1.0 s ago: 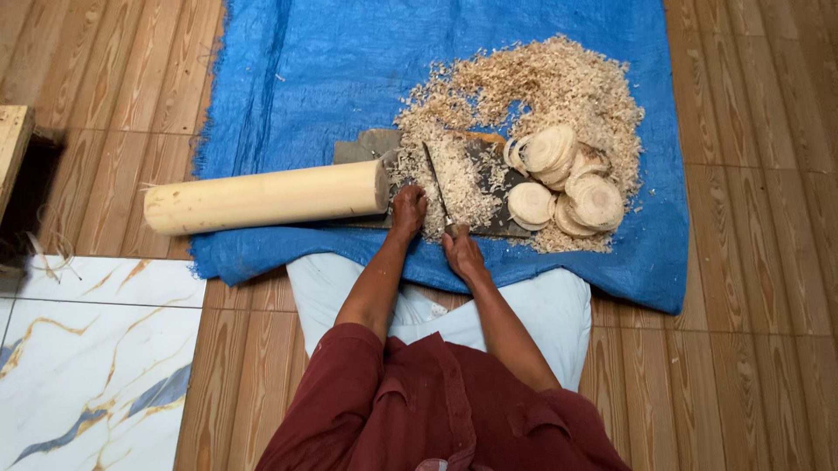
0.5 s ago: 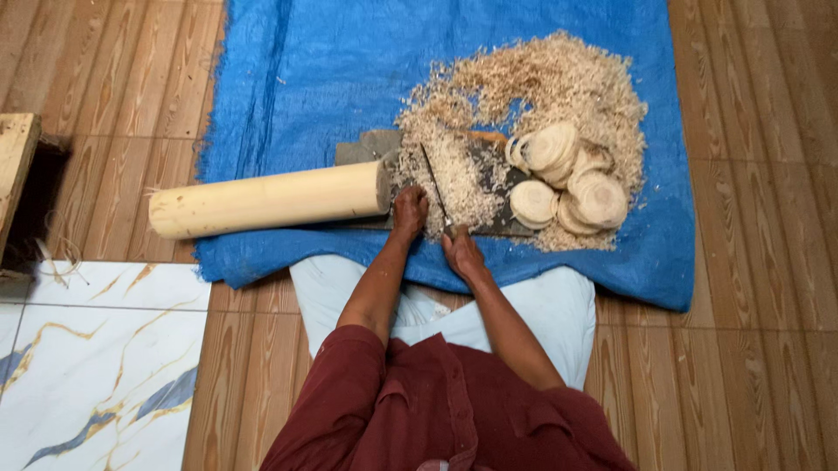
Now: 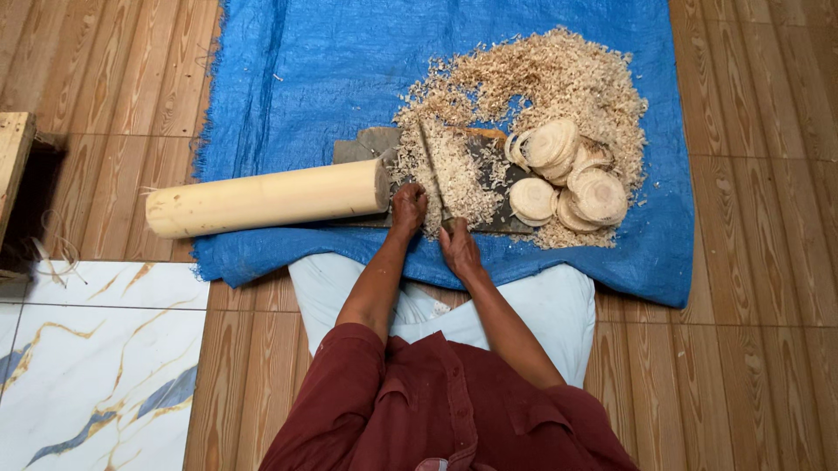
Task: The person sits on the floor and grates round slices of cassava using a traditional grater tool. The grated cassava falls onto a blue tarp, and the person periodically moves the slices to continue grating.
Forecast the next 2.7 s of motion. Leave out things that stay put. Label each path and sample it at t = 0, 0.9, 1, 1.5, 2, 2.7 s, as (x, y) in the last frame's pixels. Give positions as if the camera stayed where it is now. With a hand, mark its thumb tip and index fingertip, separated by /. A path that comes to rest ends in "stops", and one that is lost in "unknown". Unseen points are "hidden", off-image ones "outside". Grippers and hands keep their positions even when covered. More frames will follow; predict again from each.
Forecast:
long-bladed knife: (433, 177) (429, 189) (432, 180) (457, 177) (443, 186) (457, 175)
left hand: (423, 195)/(422, 191) (421, 208)/(410, 194) (425, 222)/(405, 205) (428, 188)/(421, 171) (434, 183)/(434, 179) (459, 252)/(464, 198)
right hand: (442, 230)/(455, 225) (440, 234)/(453, 229) (443, 225)/(453, 219) (459, 224)/(472, 221) (449, 231)/(464, 227) (469, 223)/(481, 211)

